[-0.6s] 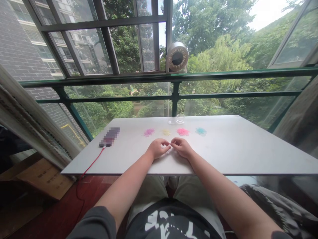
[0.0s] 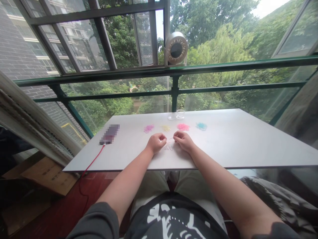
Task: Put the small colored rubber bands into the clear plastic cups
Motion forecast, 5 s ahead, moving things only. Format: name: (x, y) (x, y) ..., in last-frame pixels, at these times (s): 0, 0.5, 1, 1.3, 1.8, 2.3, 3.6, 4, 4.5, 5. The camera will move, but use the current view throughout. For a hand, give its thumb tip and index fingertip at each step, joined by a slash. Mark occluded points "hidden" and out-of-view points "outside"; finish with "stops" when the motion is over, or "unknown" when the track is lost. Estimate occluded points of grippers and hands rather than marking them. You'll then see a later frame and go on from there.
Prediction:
small pink rubber band: (170, 139) (170, 139) (170, 139) (172, 138) (184, 130) hidden hidden hidden hidden hidden
right hand: (174, 138)/(175, 139) (173, 139)/(173, 140) (173, 140)/(173, 140) (175, 138)/(174, 139) (186, 130)/(184, 130) (190, 129)/(186, 128) (172, 141)/(171, 141) (173, 139)/(171, 140) (172, 137)/(170, 138) (173, 141)/(171, 141)

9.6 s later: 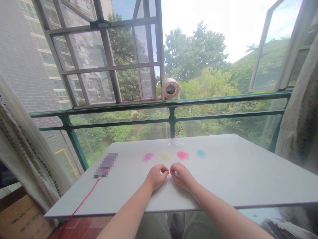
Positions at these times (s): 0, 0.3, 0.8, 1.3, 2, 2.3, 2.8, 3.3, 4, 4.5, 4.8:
small pink rubber band: (169, 171) (169, 172) (170, 171) (170, 172) (171, 172) (171, 171) (168, 161) (171, 166) (171, 162) stops
left hand: (167, 172)/(168, 173) (168, 173)/(168, 173) (167, 172)/(168, 171) (168, 172)/(168, 171) (168, 172)/(169, 172) (169, 172)/(169, 172) (168, 160)/(168, 160) (171, 166)/(170, 166) (168, 164)/(168, 165) (170, 162)/(169, 164) (170, 161)/(168, 163)
right hand: (172, 172)/(171, 174) (173, 172)/(172, 174) (174, 172)/(173, 173) (174, 172)/(174, 171) (175, 171)/(174, 173) (174, 171)/(174, 172) (169, 160)/(171, 163) (172, 166)/(173, 168) (173, 159)/(176, 163) (172, 163)/(173, 164) (172, 162)/(173, 164)

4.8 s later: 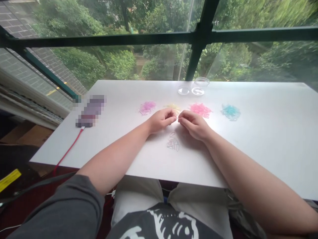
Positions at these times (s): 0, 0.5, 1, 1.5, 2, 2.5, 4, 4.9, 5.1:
small pink rubber band: (177, 119) (179, 118) (177, 121) (178, 121) (201, 109) hidden hidden hidden hidden
left hand: (177, 120)/(174, 121) (176, 121)/(172, 123) (176, 125)/(174, 125) (175, 124)/(173, 125) (174, 124)/(172, 125) (174, 124)/(172, 125) (173, 128)/(171, 129) stops
right hand: (181, 121)/(181, 124) (187, 120)/(187, 122) (181, 121)/(181, 123) (185, 120)/(184, 122) (203, 108)/(201, 110) (207, 109)/(203, 106) (176, 126)/(175, 126) (178, 126)/(179, 129) (180, 126)/(178, 130)

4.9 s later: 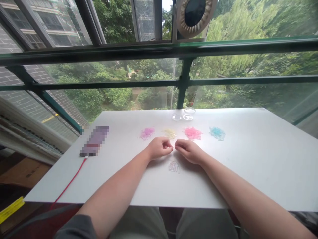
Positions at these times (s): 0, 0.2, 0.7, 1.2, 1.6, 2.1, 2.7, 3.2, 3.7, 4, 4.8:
right hand: (177, 148)/(178, 151) (179, 148)/(178, 152) (181, 145)/(181, 149) (178, 146)/(177, 147) (179, 145)/(178, 146) (179, 147)/(177, 149) (179, 146)/(179, 148) (178, 148)/(178, 149) (179, 148)/(181, 149) (178, 150)/(181, 151) (178, 155)/(182, 156)

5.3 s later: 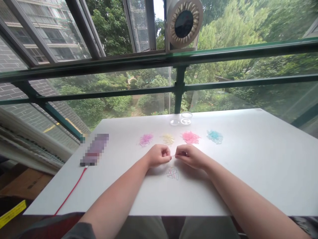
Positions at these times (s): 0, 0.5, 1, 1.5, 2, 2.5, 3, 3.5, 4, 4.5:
small pink rubber band: (173, 157) (185, 141) (194, 137) (195, 136) hidden hidden hidden hidden hidden hidden
left hand: (171, 158)/(168, 158) (172, 156)/(169, 157) (172, 157)/(169, 157) (172, 156)/(169, 156) (172, 156)/(169, 156) (172, 156)/(169, 156) (172, 156)/(169, 156) (169, 156)/(167, 156) (173, 174)/(172, 159) (169, 161)/(168, 159)
right hand: (178, 157)/(179, 159) (188, 143)/(186, 144) (197, 137)/(195, 138) (198, 136)/(193, 135) (200, 133)/(195, 131) (196, 135)/(190, 131) (196, 135)/(193, 121) (183, 145)/(191, 152) (179, 173)/(174, 161) (178, 160)/(178, 161)

